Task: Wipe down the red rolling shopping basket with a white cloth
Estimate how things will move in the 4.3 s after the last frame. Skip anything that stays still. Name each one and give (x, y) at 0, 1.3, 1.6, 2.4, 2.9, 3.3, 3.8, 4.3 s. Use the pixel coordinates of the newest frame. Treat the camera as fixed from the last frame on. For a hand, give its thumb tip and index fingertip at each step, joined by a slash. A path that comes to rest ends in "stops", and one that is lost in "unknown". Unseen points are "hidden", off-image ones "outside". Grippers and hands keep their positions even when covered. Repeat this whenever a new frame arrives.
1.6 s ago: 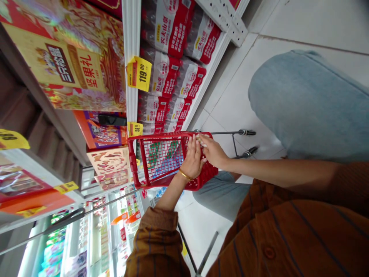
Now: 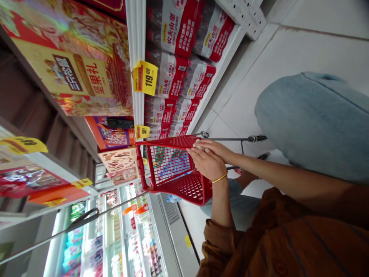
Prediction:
red rolling shopping basket: (177, 165) (176, 173) (176, 176) (176, 175) (172, 173) (170, 166) (170, 160) (173, 156)
white cloth: (198, 143) (213, 155) (211, 162) (217, 166) (220, 175) (222, 182) (204, 182) (219, 175)
left hand: (206, 151)/(193, 146) (209, 166)/(200, 158) (212, 171)/(203, 163) (216, 181)/(210, 171) (219, 195)/(211, 190) (213, 196)/(201, 191) (213, 194)/(199, 188) (212, 194)/(207, 184)
right hand: (203, 151)/(194, 146) (217, 158)/(207, 153) (218, 166)/(206, 159) (226, 168)/(211, 163) (232, 179)/(214, 173) (233, 185)/(214, 180) (212, 192)/(199, 186) (227, 181)/(215, 176)

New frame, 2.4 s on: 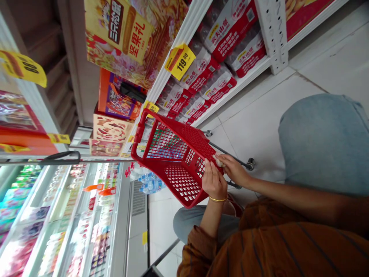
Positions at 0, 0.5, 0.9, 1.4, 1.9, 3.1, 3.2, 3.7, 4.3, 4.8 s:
red rolling shopping basket: (179, 155) (177, 152) (176, 145) (179, 140) (183, 137) (188, 136) stops
white cloth: (218, 160) (218, 169) (217, 176) (205, 168) (216, 169) (214, 167) (216, 167) (216, 158) (206, 160) (211, 164)
left hand: (216, 171)/(212, 161) (214, 183)/(211, 175) (208, 184)/(200, 175) (208, 182)/(199, 171) (208, 181)/(207, 170) (207, 175)/(211, 163) (207, 175)/(211, 164) (202, 167)/(205, 155) (202, 167)/(209, 157) (203, 171)/(207, 164)
right hand: (225, 165)/(214, 156) (227, 176)/(213, 165) (225, 181)/(211, 172) (209, 179)/(201, 169) (221, 176)/(213, 168) (217, 175)/(210, 167) (219, 174)/(212, 166) (221, 164)/(214, 153) (208, 168)/(200, 161) (214, 171)/(207, 163)

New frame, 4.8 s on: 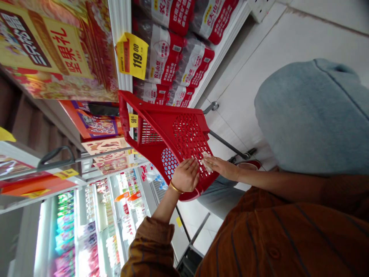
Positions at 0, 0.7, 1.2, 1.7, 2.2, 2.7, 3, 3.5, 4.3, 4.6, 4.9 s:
red rolling shopping basket: (172, 142) (174, 141) (172, 138) (171, 136) (171, 136) (172, 135) (171, 136) (172, 134) stops
white cloth: (207, 162) (212, 158) (192, 152) (199, 154) (204, 153) (200, 142) (202, 150) (202, 153) (197, 146) (199, 154) (190, 135)
left hand: (198, 175)/(201, 165) (200, 176)/(201, 165) (191, 164)/(193, 155) (194, 168)/(197, 157) (195, 169)/(196, 159) (199, 165)/(200, 152) (203, 166)/(200, 155) (201, 161)/(199, 151) (189, 156)/(190, 145) (188, 157)/(191, 145) (185, 159)/(189, 145)
right hand: (212, 168)/(203, 163) (216, 162)/(208, 157) (195, 159)/(186, 152) (203, 161)/(195, 155) (207, 157)/(199, 152) (206, 148)/(196, 138) (205, 156)/(196, 149) (208, 156)/(199, 153) (201, 153)/(191, 147) (203, 156)/(193, 155) (196, 142)/(185, 135)

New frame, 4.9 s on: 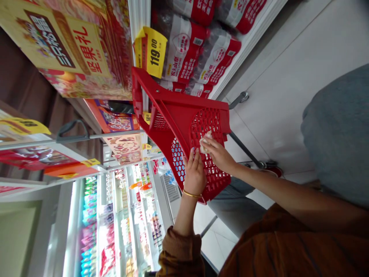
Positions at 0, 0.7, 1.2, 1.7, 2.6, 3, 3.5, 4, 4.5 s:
red rolling shopping basket: (187, 137) (186, 138) (185, 138) (183, 141) (181, 145) (181, 145) (184, 144) (185, 145) (187, 141)
white cloth: (206, 142) (211, 162) (197, 143) (204, 159) (195, 153) (206, 168) (192, 133) (197, 147) (207, 133)
left hand: (199, 168)/(205, 153) (201, 167)/(205, 154) (195, 174)/(195, 156) (196, 170)/(192, 156) (201, 171)/(186, 154) (193, 152)/(181, 143) (194, 144)/(184, 139) (194, 151)/(184, 143) (198, 155)/(188, 145)
right hand: (213, 150)/(200, 142) (216, 166)/(205, 165) (203, 151)/(189, 145) (210, 166)/(197, 163) (197, 168)/(185, 161) (209, 165)/(197, 167) (191, 143)/(181, 137) (198, 158)/(187, 153) (213, 142)/(200, 136)

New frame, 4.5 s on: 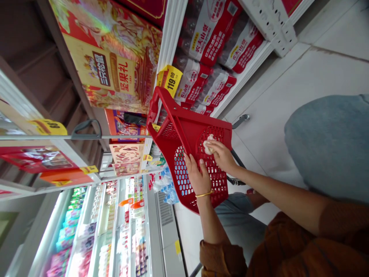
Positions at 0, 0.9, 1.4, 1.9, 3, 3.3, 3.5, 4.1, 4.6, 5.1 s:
white cloth: (209, 144) (207, 160) (211, 142) (213, 153) (216, 156) (218, 154) (217, 140) (218, 151) (219, 144) (216, 137)
left hand: (201, 161)/(192, 153) (201, 162)/(191, 152) (208, 160)/(199, 150) (210, 160)/(208, 151) (211, 158)/(208, 150) (209, 159)/(208, 150) (208, 159)/(208, 150) (210, 157)/(208, 150) (212, 150)/(209, 142) (211, 146)/(210, 137)
right hand: (214, 152)/(203, 146) (207, 171)/(199, 164) (215, 150)/(206, 142) (214, 162)/(207, 154) (219, 163)/(210, 158) (222, 155)/(214, 152) (221, 148)/(213, 138) (220, 158)/(212, 149) (223, 148)/(216, 144) (218, 144)/(212, 134)

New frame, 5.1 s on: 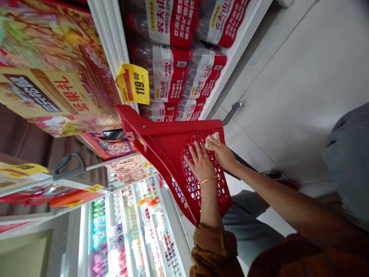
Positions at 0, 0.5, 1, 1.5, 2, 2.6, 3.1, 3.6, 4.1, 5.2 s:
white cloth: (212, 142) (216, 153) (207, 135) (210, 147) (204, 135) (205, 148) (201, 143) (198, 141) (201, 153) (194, 155)
left hand: (207, 156)/(204, 144) (207, 157)/(204, 145) (203, 159)/(199, 146) (201, 160)/(198, 148) (198, 164)/(195, 149) (198, 164)/(194, 150) (196, 165)/(192, 151) (195, 165)/(192, 152) (192, 164)/(190, 151) (184, 168)/(185, 153)
right hand: (215, 149)/(205, 139) (219, 160)/(210, 155) (212, 145)/(201, 133) (213, 154)/(203, 147) (210, 146)/(199, 137) (208, 156)/(198, 149) (208, 149)/(196, 143) (204, 151)/(191, 142) (205, 161)/(194, 158) (198, 163)/(189, 162)

